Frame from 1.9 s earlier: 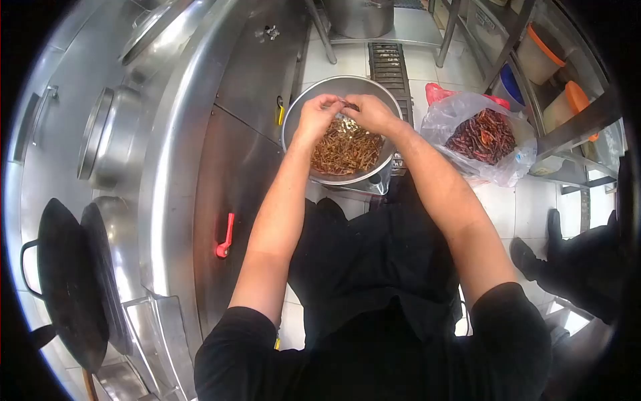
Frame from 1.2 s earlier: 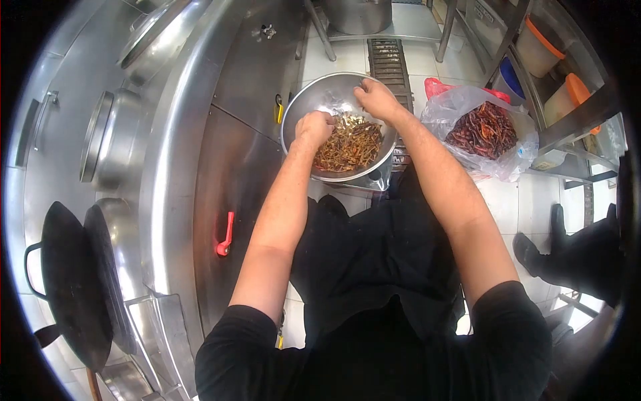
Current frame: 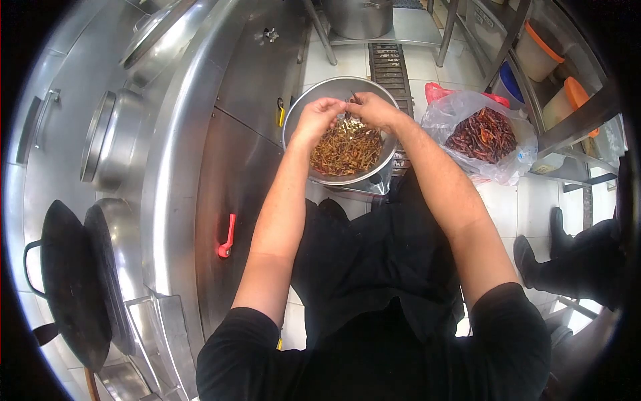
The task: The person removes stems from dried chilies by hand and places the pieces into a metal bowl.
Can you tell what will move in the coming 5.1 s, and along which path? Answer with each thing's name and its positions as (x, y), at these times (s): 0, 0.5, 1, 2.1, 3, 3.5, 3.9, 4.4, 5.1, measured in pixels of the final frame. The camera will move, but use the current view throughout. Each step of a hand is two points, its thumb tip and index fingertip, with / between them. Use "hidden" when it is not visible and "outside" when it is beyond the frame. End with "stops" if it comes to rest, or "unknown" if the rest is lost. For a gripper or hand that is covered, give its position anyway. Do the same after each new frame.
bunch of dried red chilies: (355, 99) (357, 96) (355, 90) (348, 96) (372, 84) (357, 95) (367, 82) (357, 91) (352, 91)
left hand: (342, 103)/(342, 104) (345, 114)/(349, 111) (333, 115)/(331, 114) (342, 111)/(343, 114) (354, 130)/(356, 128) (349, 103)/(345, 106) (355, 116)/(352, 112) (343, 94)/(343, 89) (340, 91)/(340, 90)
right hand: (343, 107)/(349, 112) (349, 94)/(352, 101) (345, 92)/(352, 87) (340, 102)/(342, 101) (361, 84)/(363, 88) (348, 99)/(350, 96) (357, 86)/(357, 88) (349, 96)/(351, 102) (343, 94)/(342, 93)

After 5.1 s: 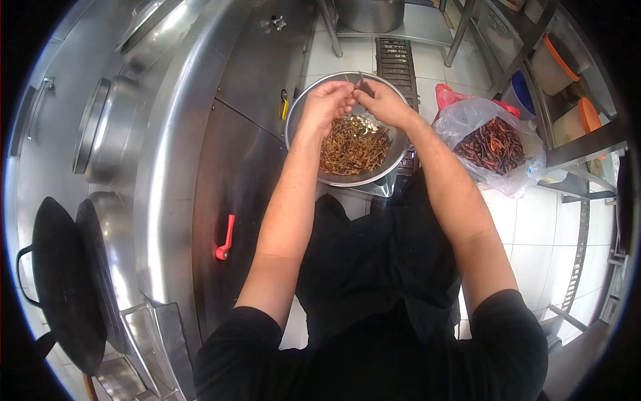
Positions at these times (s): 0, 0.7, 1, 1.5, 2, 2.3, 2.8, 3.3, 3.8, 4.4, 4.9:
bunch of dried red chilies: (364, 88) (367, 88) (376, 81) (380, 81) (369, 88) (382, 81) (381, 83) (365, 98) (370, 87) (375, 82) (394, 74)
left hand: (351, 88)/(351, 86) (347, 92)/(343, 90) (360, 129)/(360, 124) (357, 109)/(355, 111) (358, 93)/(358, 92) (362, 98)/(363, 96) (359, 133)/(354, 130) (353, 95)/(353, 96) (360, 101)/(361, 103) (363, 96)/(362, 97) (366, 116)/(362, 110)
right hand: (354, 92)/(353, 90) (362, 93)/(365, 90) (369, 88)/(369, 90) (369, 86)/(371, 90) (358, 91)/(359, 100) (370, 81)/(371, 90) (369, 87)/(371, 91) (355, 103)/(358, 108) (358, 90)/(360, 94) (362, 84)/(364, 91) (382, 68)/(379, 73)

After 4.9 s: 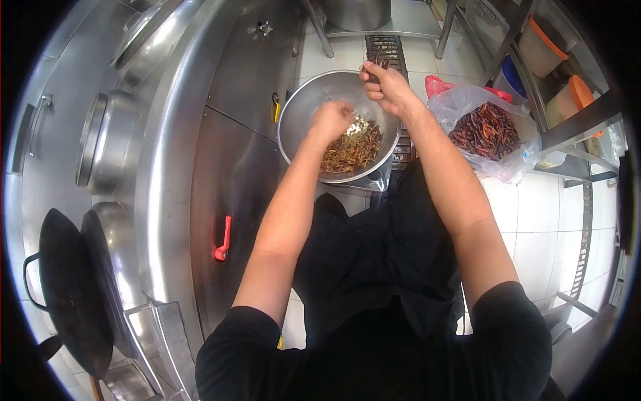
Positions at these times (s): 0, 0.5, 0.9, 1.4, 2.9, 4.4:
bunch of dried red chilies: (378, 68) (375, 68) (358, 85) (353, 93) (352, 93) (364, 83)
left hand: (355, 112)/(351, 107) (366, 130)/(361, 128) (340, 102)/(342, 105) (345, 98)/(347, 101) (333, 81)/(333, 80) (358, 94)/(359, 90)
right hand: (366, 64)/(363, 69) (362, 69)/(361, 74) (347, 92)/(351, 96) (346, 99)/(349, 92) (347, 99)/(349, 92) (355, 86)/(360, 76)

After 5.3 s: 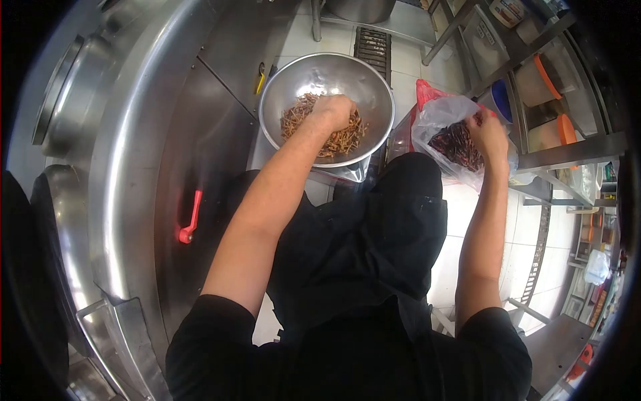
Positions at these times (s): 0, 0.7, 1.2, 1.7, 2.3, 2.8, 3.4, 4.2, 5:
left hand: (343, 117)/(351, 114) (326, 122)/(328, 120) (342, 89)/(338, 93) (337, 89)/(336, 85) (336, 104)/(335, 101) (334, 87)/(334, 85) (340, 121)/(343, 119) (343, 81)/(342, 81) (333, 73)/(333, 73)
right hand: (470, 117)/(480, 114) (352, 120)/(353, 113) (343, 84)/(345, 85) (348, 72)/(349, 77) (350, 86)/(349, 85) (338, 92)/(338, 96) (355, 79)/(349, 80) (346, 70)/(345, 73) (337, 84)/(341, 81)

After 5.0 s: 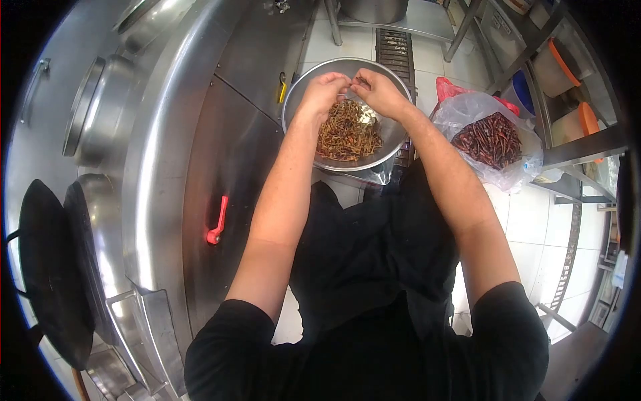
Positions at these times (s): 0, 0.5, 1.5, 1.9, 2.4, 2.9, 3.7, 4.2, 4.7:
small bunch of dried red chilies: (358, 82) (377, 69) (367, 78) (366, 75) (386, 66) (380, 65) (364, 72) (366, 83) (367, 83)
left hand: (348, 79)/(348, 79) (371, 121)/(376, 118) (357, 84)/(359, 88) (357, 86)/(356, 91) (353, 104)/(361, 97) (360, 103)/(354, 96) (353, 74)/(351, 65) (353, 78)/(353, 74) (354, 79)/(352, 72)
right hand: (353, 89)/(357, 86) (375, 72)/(370, 75) (357, 81)/(362, 85) (357, 79)/(361, 81) (382, 69)/(376, 69) (376, 68)/(372, 71) (357, 70)/(357, 74) (365, 77)/(365, 76) (365, 76)/(364, 76)

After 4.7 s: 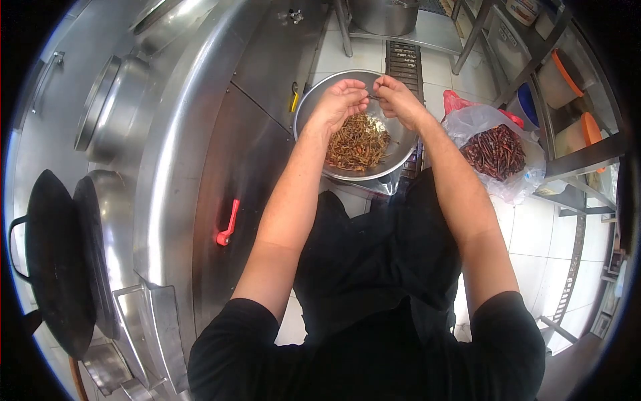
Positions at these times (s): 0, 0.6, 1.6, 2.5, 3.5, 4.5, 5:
left hand: (364, 92)/(362, 85) (358, 84)/(348, 80) (358, 124)/(353, 120) (360, 120)/(358, 115) (359, 105)/(358, 102) (348, 128)/(346, 121) (353, 98)/(353, 98)
right hand: (374, 89)/(374, 89) (363, 89)/(368, 93) (371, 93)/(371, 98) (377, 94)/(376, 103) (364, 108)/(367, 107) (368, 108)/(374, 109) (362, 102)/(363, 108)

